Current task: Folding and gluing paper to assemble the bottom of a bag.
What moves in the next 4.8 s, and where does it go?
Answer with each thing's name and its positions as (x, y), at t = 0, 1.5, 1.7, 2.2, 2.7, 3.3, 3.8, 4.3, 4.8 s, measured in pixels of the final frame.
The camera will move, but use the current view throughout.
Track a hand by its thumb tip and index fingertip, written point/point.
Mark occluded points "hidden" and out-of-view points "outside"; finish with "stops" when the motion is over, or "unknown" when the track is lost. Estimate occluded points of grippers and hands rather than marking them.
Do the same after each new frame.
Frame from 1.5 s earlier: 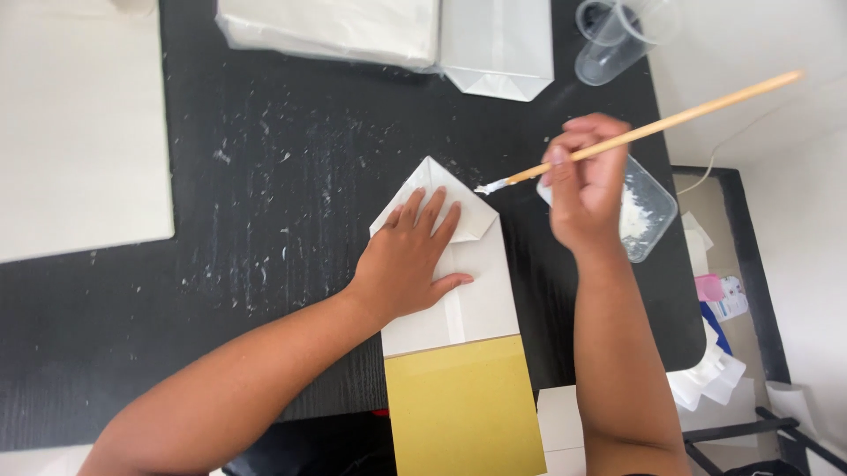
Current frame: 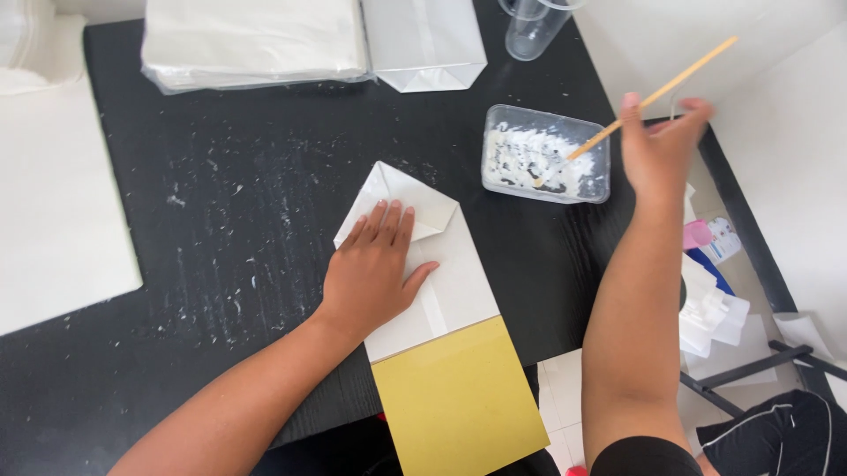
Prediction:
wooden glue brush: (635, 111) (616, 117) stops
white paper bag: (423, 271) (405, 266) stops
yellow cardboard template: (445, 360) (431, 349) stops
left hand: (433, 263)/(409, 209) (389, 235)/(371, 161) (383, 246)/(366, 175) (385, 241)/(370, 180) (387, 242)/(380, 206) (383, 237)/(359, 207) (384, 237)/(373, 215) (391, 238)/(387, 216) (388, 242)/(372, 208)
right hand: (632, 97)/(675, 105) (391, 214)/(391, 173) (389, 214)/(389, 173) (390, 211)/(386, 189) (393, 221)/(391, 215) (403, 221)/(395, 208) (398, 219)/(392, 212) (403, 218)/(401, 200) (402, 219)/(402, 219)

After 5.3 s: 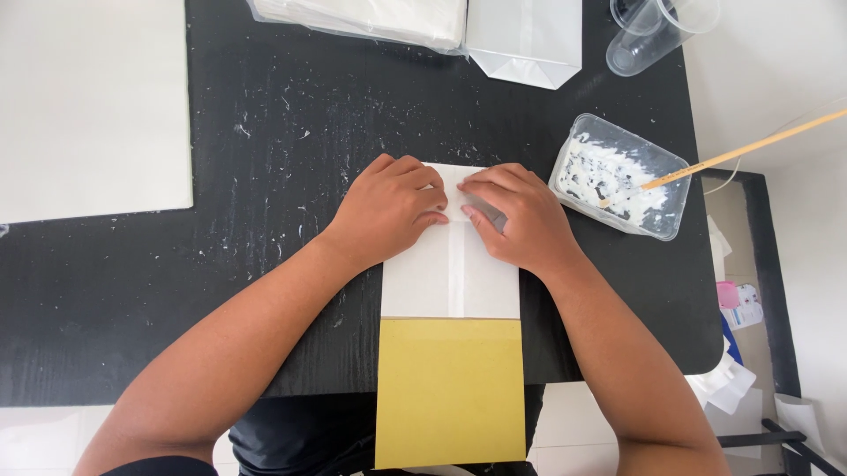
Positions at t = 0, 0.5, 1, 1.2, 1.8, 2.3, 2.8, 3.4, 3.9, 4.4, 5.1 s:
white paper bag: (451, 246) (451, 237) (449, 236) (449, 235) (450, 234) (447, 234) (447, 235) (441, 252) (465, 263) (665, 85) (516, 100)
yellow cardboard template: (451, 335) (451, 324) (451, 321) (451, 321) (453, 321) (449, 321) (450, 322) (441, 351) (442, 366) (508, 81) (356, 97)
left hand: (442, 218)/(443, 203) (440, 207)/(440, 188) (436, 207)/(435, 193) (439, 208)/(440, 192) (437, 206)/(434, 191) (434, 206)/(432, 184) (434, 218)/(422, 158) (425, 187)/(426, 144) (442, 179)/(446, 140) (331, 137)/(409, 108) (272, 141)/(260, 103)
right hand: (467, 207)/(459, 193) (464, 210)/(458, 189) (464, 208)/(452, 186) (464, 207)/(452, 184) (464, 209)/(457, 194) (463, 208)/(455, 184) (466, 211)/(475, 173) (467, 194)/(479, 169) (505, 197)/(503, 160) (741, 128)/(752, 132) (608, 146)/(604, 142)

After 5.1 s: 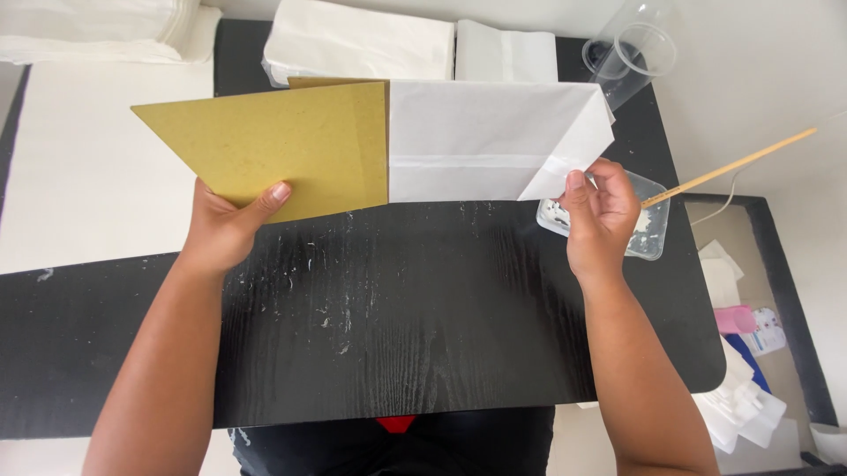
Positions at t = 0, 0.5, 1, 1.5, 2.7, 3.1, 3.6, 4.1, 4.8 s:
white paper bag: (496, 140) (491, 150) (529, 137) (665, 103) (528, 147) (512, 11) (490, 68) stops
yellow cardboard template: (357, 144) (360, 155) (336, 144) (295, 97) (367, 274) stops
left hand: (285, 183)/(275, 152) (281, 185)/(271, 156) (253, 183)/(235, 135) (209, 137)/(201, 114) outside (245, 177)/(301, 178) (288, 196)/(318, 203) (292, 198)/(321, 208) (294, 200)/(323, 210)
right hand: (580, 175)/(577, 173) (568, 173)/(566, 177) (583, 168)/(594, 168) (714, 151)/(720, 136) (550, 170)/(562, 188) (591, 33)/(547, 25) (521, 114)/(513, 104) (505, 135)/(505, 80) (504, 119)/(509, 92)

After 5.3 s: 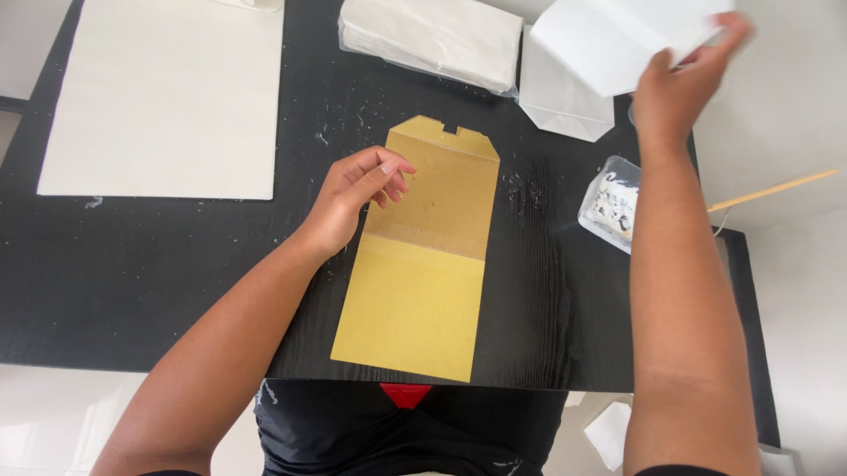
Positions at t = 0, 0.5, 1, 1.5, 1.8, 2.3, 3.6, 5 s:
white paper bag: (629, 36) (614, 50) (580, 75) (578, 72) (573, 73) stops
white paper sheet: (168, 89) (168, 89) (168, 89) (168, 89) (168, 89) (168, 89) (138, 81) outside
left hand: (392, 163)/(411, 177) (394, 165)/(412, 180) (391, 165)/(412, 174) (395, 167)/(413, 176) (394, 167)/(415, 178) (408, 181)/(415, 188) (178, 124)/(188, 111) (76, 84)/(100, 95)
right hand: (678, 71)/(707, 24) (635, 86)/(644, 70) (588, 124)/(586, 110) (581, 114)/(577, 100) (587, 102)/(580, 98) (570, 110)/(573, 87) (400, 205)/(382, 200) outside

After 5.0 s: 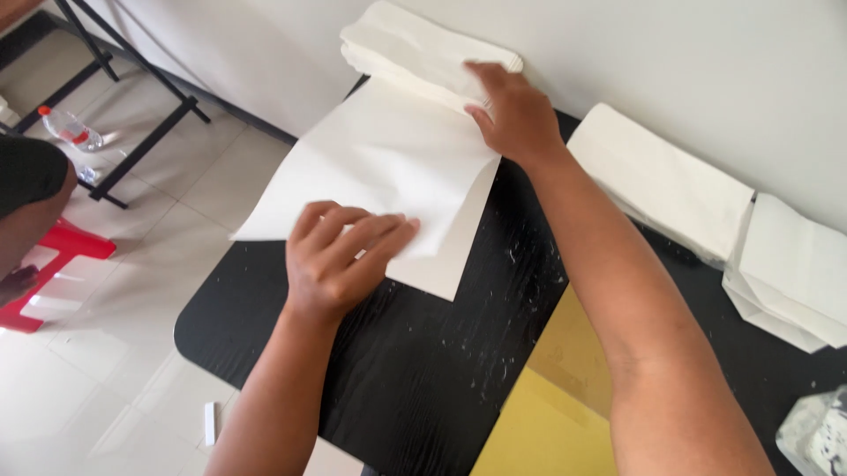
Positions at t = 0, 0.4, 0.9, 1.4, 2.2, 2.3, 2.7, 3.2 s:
yellow cardboard template: (566, 390) (566, 390) (566, 390) (566, 390) (566, 390) (566, 390) (576, 400) outside
white paper sheet: (371, 165) (420, 309) outside (829, 425) (748, 398) (747, 374) outside outside
left hand: (396, 217)/(408, 229) (388, 300)/(423, 310) outside (680, 202)/(579, 222) (578, 241)/(573, 245) (576, 241)/(580, 238) (610, 311)/(628, 278) (632, 332)/(623, 336)
right hand: (475, 112)/(465, 76) (473, 347)/(487, 231) (703, 431)/(704, 416) outside outside outside outside outside

